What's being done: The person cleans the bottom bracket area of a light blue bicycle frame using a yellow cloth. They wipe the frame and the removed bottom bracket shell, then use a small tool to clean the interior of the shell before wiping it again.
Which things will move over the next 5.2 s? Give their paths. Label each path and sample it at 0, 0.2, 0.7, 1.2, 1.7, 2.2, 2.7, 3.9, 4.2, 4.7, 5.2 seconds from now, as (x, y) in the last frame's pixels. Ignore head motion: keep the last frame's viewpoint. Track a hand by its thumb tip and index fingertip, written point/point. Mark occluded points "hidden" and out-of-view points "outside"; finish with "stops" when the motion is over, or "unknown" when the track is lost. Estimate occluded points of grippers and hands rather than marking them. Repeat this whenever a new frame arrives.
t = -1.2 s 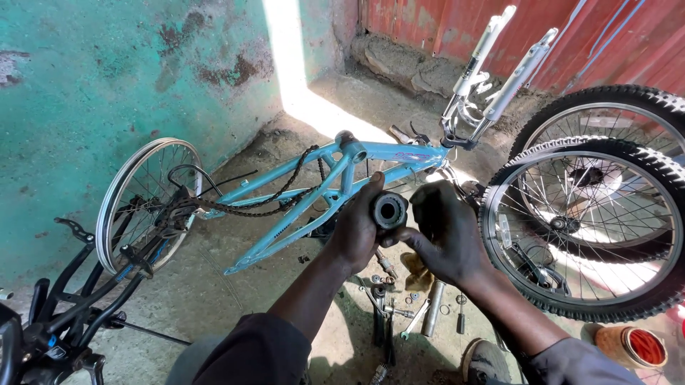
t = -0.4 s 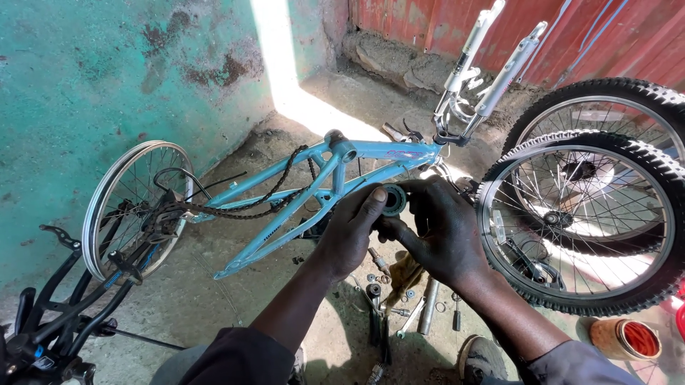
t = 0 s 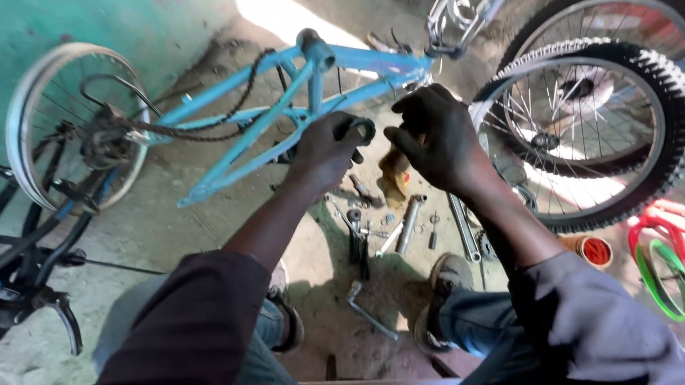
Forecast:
black bottom bracket cartridge: (362, 130) (363, 140) (364, 156) (354, 142) (321, 109) (311, 115) (326, 108) (319, 103) (319, 100) (314, 104) (332, 98)
yellow cloth: (395, 175) (381, 173) (363, 205) stops
L-shaped metal socket wrench: (361, 308) (361, 308) (361, 308) (361, 308) (356, 299) (367, 190) outside (412, 8) outside (444, 15) (402, 16)
left hand: (359, 129)/(364, 129) (360, 137)/(366, 139) (365, 156)/(370, 153) (349, 127)/(355, 150) (307, 92)/(322, 118) (300, 91)/(313, 109) (304, 90)/(330, 97) (297, 81)/(323, 101) (301, 75)/(316, 97) (298, 96)/(316, 107) (311, 74)/(329, 92)
right hand: (390, 132)/(396, 110) (392, 153)/(388, 143) (381, 166)/(383, 163) (372, 162)/(380, 163) (362, 323)/(369, 306) (369, 208)/(373, 203) (452, 105)/(417, 122) (405, 117)/(384, 144) (477, 99)/(429, 111) (398, 121)/(383, 146) (400, 111)/(379, 136)

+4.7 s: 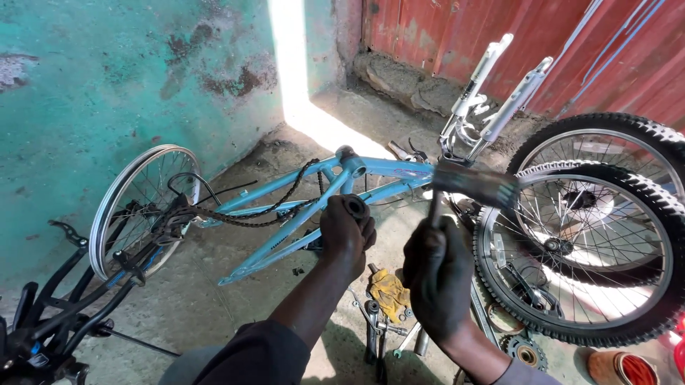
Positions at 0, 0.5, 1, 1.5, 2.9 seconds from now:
black bottom bracket cartridge: (354, 209) (370, 206) (386, 217) (359, 215) (369, 217)
L-shaped metal socket wrench: (454, 188) (429, 178) (420, 175) (469, 169) (422, 173)
left hand: (342, 202)/(357, 211) (356, 188)/(367, 201) (376, 192)/(380, 213) (325, 183)/(351, 206) (344, 185)/(382, 203)
right hand: (424, 231)/(412, 248) (424, 222)/(407, 238) (382, 228)/(386, 231) (437, 218)/(418, 216) (383, 229)/(387, 224)

